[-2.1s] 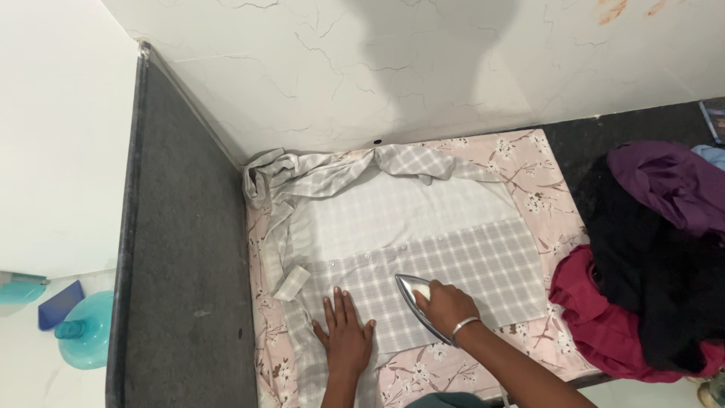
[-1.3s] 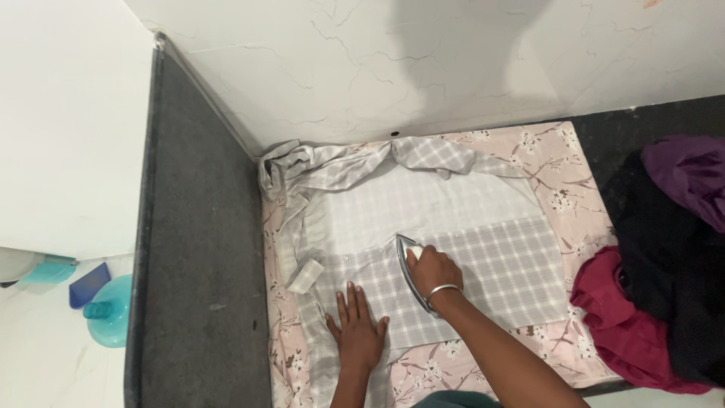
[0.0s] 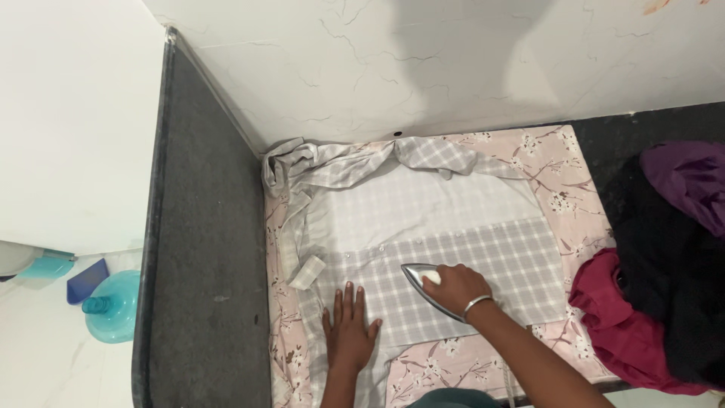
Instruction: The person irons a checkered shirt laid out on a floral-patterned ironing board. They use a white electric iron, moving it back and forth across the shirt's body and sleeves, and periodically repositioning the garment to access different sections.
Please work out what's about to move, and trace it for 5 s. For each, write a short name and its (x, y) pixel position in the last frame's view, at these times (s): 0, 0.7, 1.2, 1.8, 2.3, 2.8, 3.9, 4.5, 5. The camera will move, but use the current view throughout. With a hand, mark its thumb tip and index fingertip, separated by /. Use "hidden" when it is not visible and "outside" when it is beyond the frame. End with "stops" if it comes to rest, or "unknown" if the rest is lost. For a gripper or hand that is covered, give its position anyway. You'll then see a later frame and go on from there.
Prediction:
white electric iron: (439, 290) (444, 300) (428, 311) (422, 313) (385, 328) (374, 328) (386, 290) (407, 279) (383, 270)
left hand: (379, 320)/(358, 287) (351, 343)/(333, 307) (316, 337)/(305, 342) (312, 338)/(309, 346) (311, 341)/(307, 348) (309, 341)/(307, 347) (304, 302)/(293, 298) (304, 268)/(300, 274) (303, 266)/(300, 272)
right hand: (423, 280)/(442, 288) (431, 304)/(445, 302) (412, 317)/(423, 315) (406, 324)/(422, 323) (365, 341)/(385, 337) (351, 341)/(373, 333) (369, 282)/(391, 287) (391, 268)/(412, 278) (367, 260)/(386, 271)

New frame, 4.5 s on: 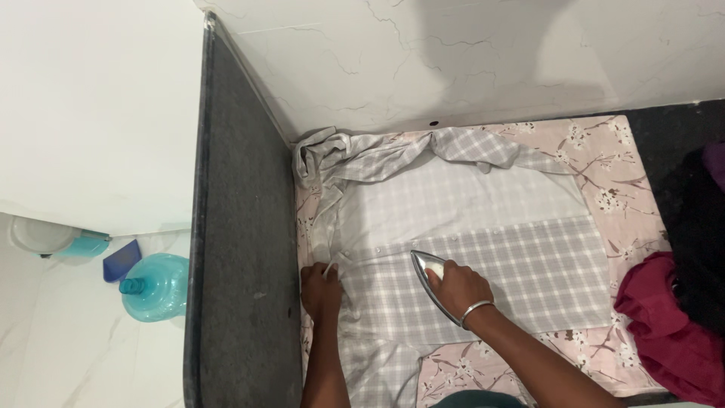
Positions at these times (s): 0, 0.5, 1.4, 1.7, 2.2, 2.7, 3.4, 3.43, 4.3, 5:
white electric iron: (443, 284) (417, 274) (425, 304) (410, 303) (398, 284) (431, 313) (510, 326) (516, 325) (594, 302) (598, 267)
left hand: (333, 266)/(328, 271) (331, 262)/(328, 268) (333, 268)/(326, 271) (332, 267)/(328, 271) (332, 271)/(326, 274) (334, 273)/(315, 263) (407, 318)/(391, 287) (407, 317)/(391, 287) (411, 318)/(392, 288) (433, 331)/(398, 298)
right hand: (427, 272)/(448, 284) (401, 263)/(420, 275) (405, 296)/(426, 301) (386, 302)/(408, 306) (373, 280)/(395, 283) (410, 321)/(431, 322) (491, 331)/(503, 328) (496, 329)/(508, 326) (594, 271)/(601, 291) (592, 239)/(599, 255)

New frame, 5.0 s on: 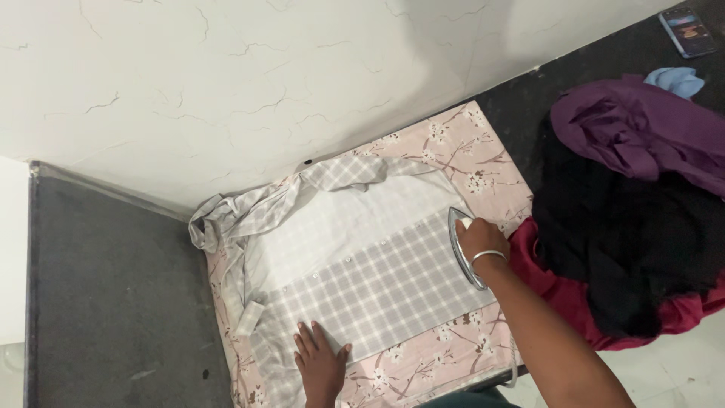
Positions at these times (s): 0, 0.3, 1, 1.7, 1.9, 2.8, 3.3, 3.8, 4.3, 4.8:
white electric iron: (471, 246) (472, 242) (470, 246) (470, 245) (477, 258) (462, 265) (456, 250) (454, 270) (441, 286) (410, 326)
left hand: (348, 345)/(310, 323) (363, 338)/(330, 311) (325, 316)/(300, 297) (321, 320)/(300, 300) (323, 322)/(300, 303) (320, 327)/(296, 307) (319, 328)/(294, 309) (319, 329)/(294, 310) (318, 330)/(293, 310) (318, 336)/(297, 309)
right hand: (456, 223)/(473, 234) (457, 220)/(473, 231) (458, 225)/(477, 234) (457, 222)/(476, 232) (466, 234)/(485, 247) (450, 241)/(468, 254) (442, 227)/(460, 239) (440, 249)/(460, 260) (422, 287)/(440, 283) (393, 344)/(409, 334)

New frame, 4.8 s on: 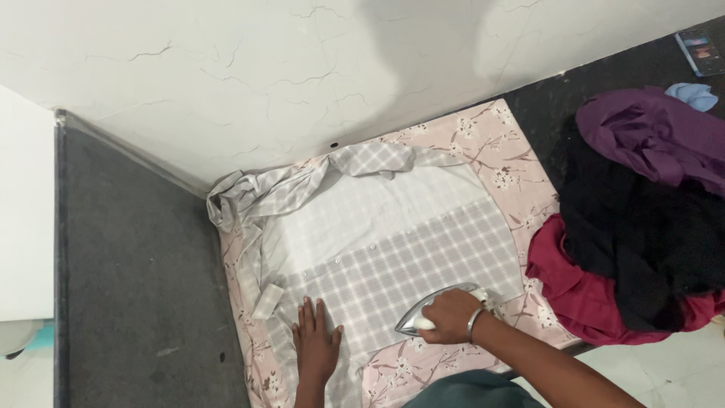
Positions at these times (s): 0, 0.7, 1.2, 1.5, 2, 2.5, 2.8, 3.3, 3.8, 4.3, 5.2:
white electric iron: (439, 316) (441, 316) (475, 311) (446, 308) (423, 315) (378, 334) (353, 344) (333, 355) (350, 345) (393, 314) (470, 262)
left hand: (338, 328)/(316, 300) (339, 350)/(313, 326) (333, 374)/(291, 365) (317, 392)/(294, 400) (297, 395)/(299, 399) (296, 392)/(297, 396) (296, 394)/(298, 399) (295, 396)/(297, 399) (291, 397)/(296, 401) (295, 395)/(296, 398) (295, 387)/(291, 395)
right hand: (424, 334)/(438, 324) (424, 329)/(440, 323) (458, 321)/(469, 312) (430, 318)/(443, 311) (404, 326)/(420, 318) (359, 352)/(378, 344) (334, 361)/(354, 353) (311, 375)/(333, 362) (332, 364)/(354, 353) (376, 330)/(392, 320) (454, 246)/(472, 256)

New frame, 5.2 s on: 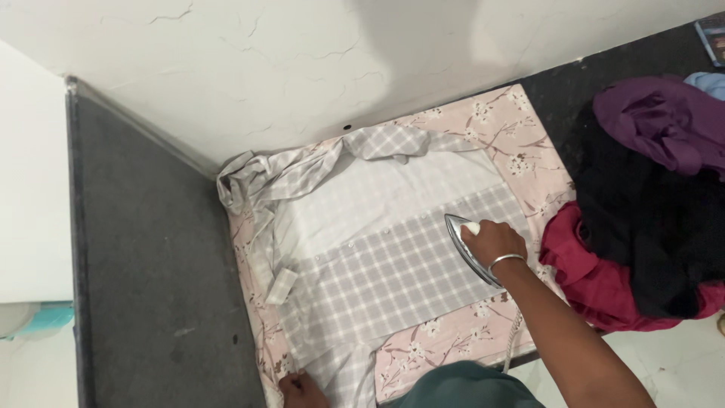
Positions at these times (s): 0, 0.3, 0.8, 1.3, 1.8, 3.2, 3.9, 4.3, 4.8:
white electric iron: (478, 247) (489, 238) (511, 220) (516, 223) (522, 211) (550, 167) (556, 164) stops
left hand: (297, 368)/(294, 376) (295, 364)/(291, 372) (292, 358)/(284, 363) (303, 346)/(290, 347) (407, 280)/(390, 250) (436, 261)/(419, 220) (423, 261)/(413, 226) (326, 214)/(319, 206) (273, 211)/(262, 197)
right hand: (463, 229)/(481, 241) (476, 216)/(494, 228) (500, 195)/(518, 208) (508, 197)/(524, 206) (519, 203)/(524, 204) (543, 182)/(557, 173) (551, 216)/(575, 212) (463, 202)/(460, 201) (400, 156)/(403, 158)

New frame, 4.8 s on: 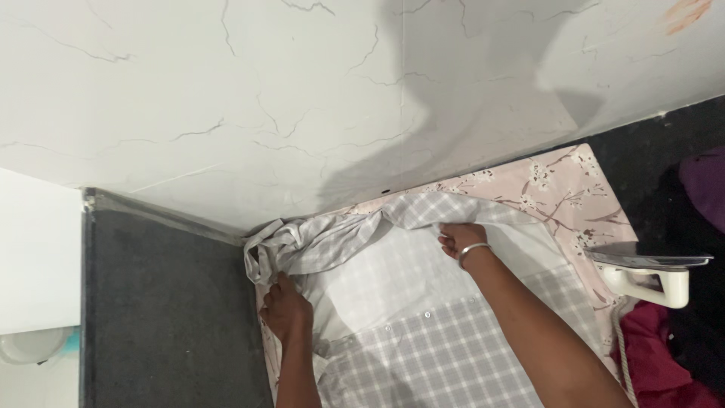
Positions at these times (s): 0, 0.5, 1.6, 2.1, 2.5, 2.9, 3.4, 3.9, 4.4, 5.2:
left hand: (293, 295)/(281, 276) (262, 307)/(259, 296) (301, 364)/(304, 350) (364, 296)/(354, 279) (373, 299)/(359, 278) (373, 300)/(359, 278) (363, 297)/(354, 280) (302, 247)/(293, 250) (287, 244)/(282, 241) (293, 281)/(283, 275)
right hand: (443, 227)/(445, 226) (533, 197)/(534, 195) (548, 260)/(556, 256) (525, 221)/(519, 224) (503, 234)/(496, 231) (501, 218)/(503, 204) (516, 170)/(519, 174) (505, 187)/(503, 180) (504, 170)/(503, 168) (520, 212)/(533, 196)

